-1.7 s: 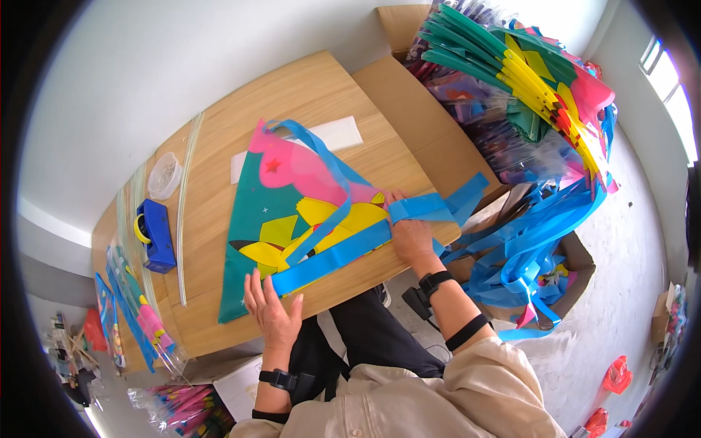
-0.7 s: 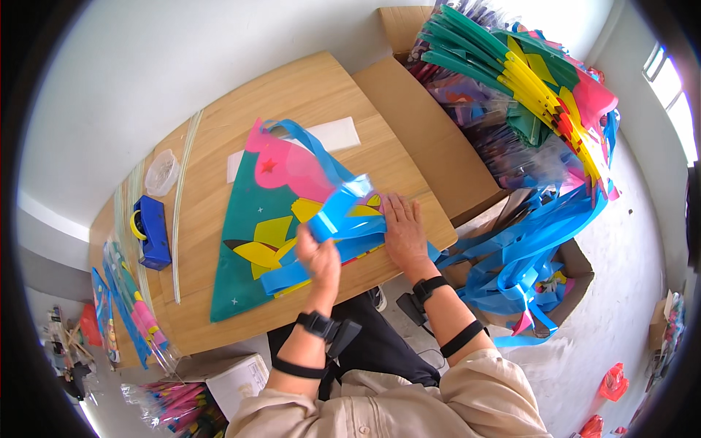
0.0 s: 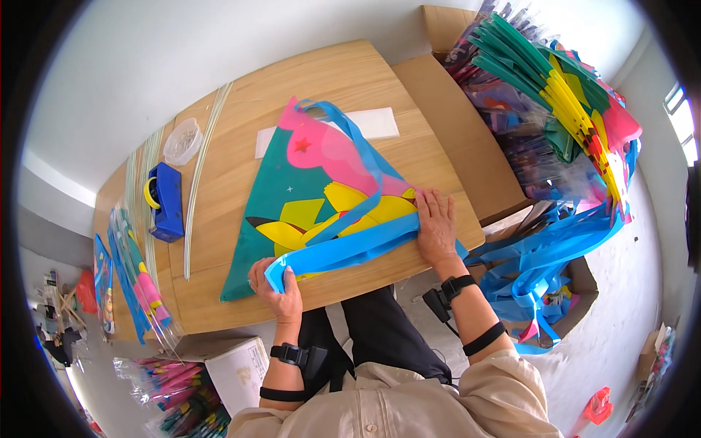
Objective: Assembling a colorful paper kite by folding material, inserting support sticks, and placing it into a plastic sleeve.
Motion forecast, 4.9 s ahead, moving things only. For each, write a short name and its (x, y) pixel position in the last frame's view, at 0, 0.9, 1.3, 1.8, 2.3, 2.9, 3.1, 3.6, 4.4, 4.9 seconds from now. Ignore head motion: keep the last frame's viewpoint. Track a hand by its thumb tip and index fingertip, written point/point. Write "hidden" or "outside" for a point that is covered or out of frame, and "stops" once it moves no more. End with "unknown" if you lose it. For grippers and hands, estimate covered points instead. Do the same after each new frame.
colorful kite with blue ribbon tails: (309, 203) (309, 204) (310, 203) (307, 203) (311, 197) (311, 196) (311, 195) (316, 226) (346, 224) (317, 227)
left hand: (287, 267)/(279, 264) (292, 279)/(299, 262) (303, 285)/(297, 266) (294, 280)/(295, 263) (281, 247)/(287, 241) (281, 244)/(282, 237) (280, 242)/(281, 237) (287, 273)/(290, 265) (379, 130)/(377, 97) (265, 235)/(249, 229)
right hand: (423, 218)/(420, 194) (424, 226)/(416, 194) (427, 232)/(414, 218) (417, 237)/(410, 218) (409, 201)/(415, 198) (383, 217)/(379, 200) (364, 233)/(356, 219) (368, 283)/(360, 268) stops

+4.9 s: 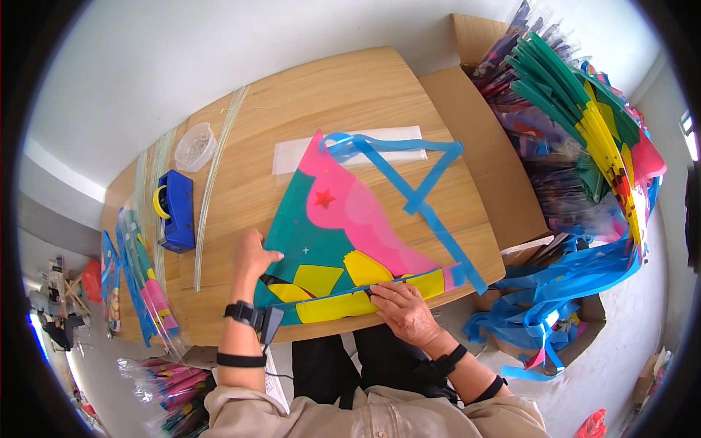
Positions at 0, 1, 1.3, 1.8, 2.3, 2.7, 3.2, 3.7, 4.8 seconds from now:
thin support stick: hidden hidden hidden (368, 286) (348, 294) (345, 294) (352, 300) (337, 304) (350, 296)
left hand: (278, 253)/(262, 245) (208, 258)/(202, 258) (200, 260)/(199, 255) (249, 317)/(253, 313) (249, 320)/(252, 313) (240, 321)/(242, 316) (242, 322)/(244, 316) (247, 323)/(245, 315) (291, 310)/(291, 306)
right hand: (384, 312)/(375, 299) (387, 312)/(380, 297) (388, 312)/(381, 297) (388, 309)/(380, 294) (394, 305)/(393, 295) (393, 304)/(386, 285) (394, 302)/(390, 294) (393, 303)/(379, 291) (388, 311)/(383, 303)

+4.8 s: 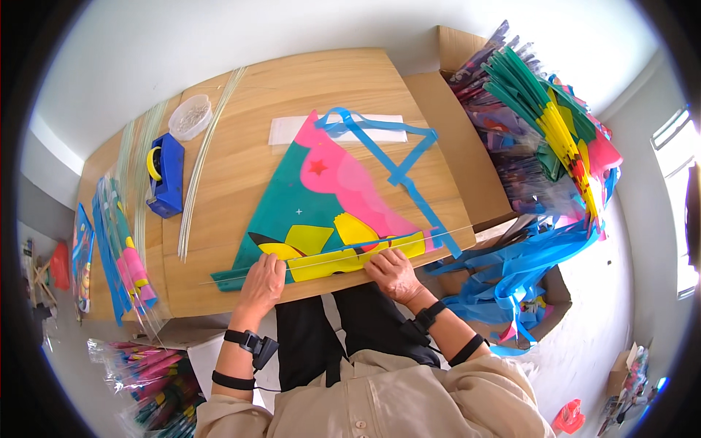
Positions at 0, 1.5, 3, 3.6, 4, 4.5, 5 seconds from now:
thin support stick: (337, 258) (323, 262) (320, 266) (333, 258) stops
left hand: (278, 275)/(279, 271) (241, 249)/(244, 245) (167, 215)/(168, 217) (331, 258)/(328, 259) (327, 257)/(320, 254) (313, 252)/(290, 247) (259, 238)/(247, 231)
right hand: (372, 273)/(369, 265) (362, 280)/(356, 261) (360, 282)/(353, 262) (355, 281)/(347, 260) (353, 281)/(345, 260) stops

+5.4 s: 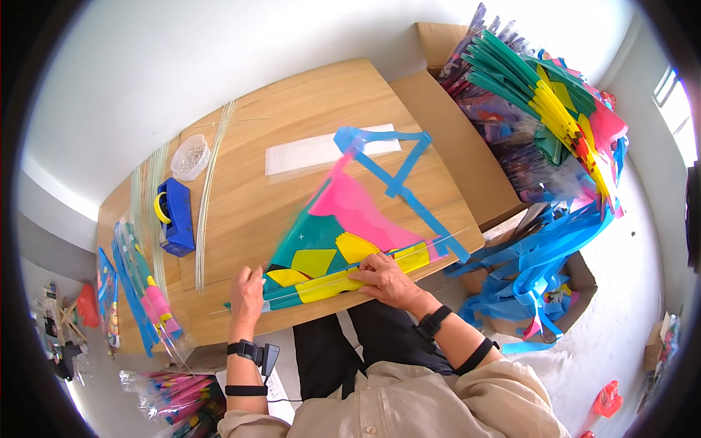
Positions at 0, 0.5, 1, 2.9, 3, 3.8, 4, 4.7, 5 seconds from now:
colorful kite with blue ribbon tails: (334, 243) (345, 249) (344, 248) (350, 251) (351, 253) (349, 254) (351, 251) (334, 257) (334, 255)
left hand: (263, 284)/(265, 270) (259, 291)/(274, 272) (257, 290)/(269, 274) (341, 225)/(331, 203) (366, 222)/(353, 200) (338, 246)/(335, 249) (340, 246)/(336, 249) (276, 277)/(272, 277) (279, 280)/(272, 278)
right hand: (364, 292)/(351, 277) (369, 279)/(359, 266) (371, 271)/(369, 237) (364, 272)/(366, 240) (364, 272)/(366, 240) (367, 272)/(373, 238) (370, 276)/(379, 233) (368, 270)/(386, 222) (371, 268)/(387, 221)

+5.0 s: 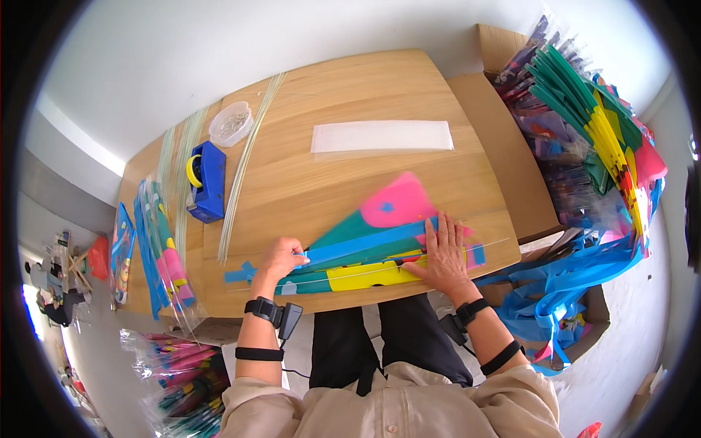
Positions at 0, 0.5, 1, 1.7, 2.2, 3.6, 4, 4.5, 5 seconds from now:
colorful kite with blue ribbon tails: (370, 245) (376, 243) (374, 245) (373, 242) (368, 245) (376, 233) (367, 232) (360, 234) (351, 211)
left hand: (307, 261)/(300, 258) (310, 260)/(302, 257) (322, 248)/(314, 252) (317, 220)/(311, 246) (319, 224)/(313, 250) (324, 261)/(322, 247) (322, 241)/(315, 238) (328, 233)/(318, 235) (318, 215)/(309, 207)
right hand: (405, 265)/(431, 220) (322, 297)/(323, 256) (321, 298)/(324, 259) (315, 297)/(321, 255) (351, 279)/(380, 241) (432, 226)/(441, 213) (429, 229)/(434, 213) (416, 211)/(400, 199) (426, 212)/(425, 212)

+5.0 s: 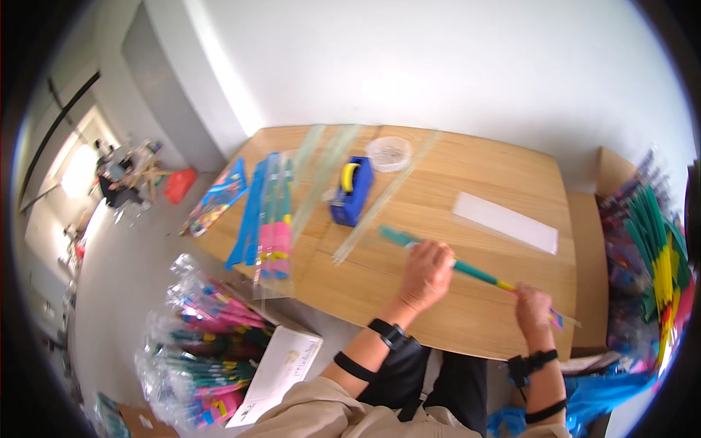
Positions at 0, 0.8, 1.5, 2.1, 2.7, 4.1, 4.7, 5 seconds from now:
colorful kite with blue ribbon tails: (471, 272) (471, 248) (390, 261) (390, 262) (429, 299) (365, 327) (345, 338) (348, 339)
clear plastic sleeve: hidden hidden hidden (549, 205) (574, 298) (509, 317) (517, 315) (516, 312)
stack of plastic sleeves: (507, 222) (507, 222) (507, 222) (507, 222) (505, 268) (495, 251) stops
left hand: (451, 263)/(450, 254) (436, 295)/(434, 293) (370, 307)/(368, 307) (370, 305)/(367, 306) (372, 328)/(369, 324) (290, 354)/(287, 346) (262, 348)/(261, 337) (268, 349)/(267, 338)
right hand: (518, 296)/(518, 296) (457, 295)/(455, 292) (510, 246)/(517, 238) (555, 202)/(551, 205) (584, 305)/(589, 306) (488, 336)/(503, 315) (451, 327)/(469, 316) (458, 326)/(462, 320)

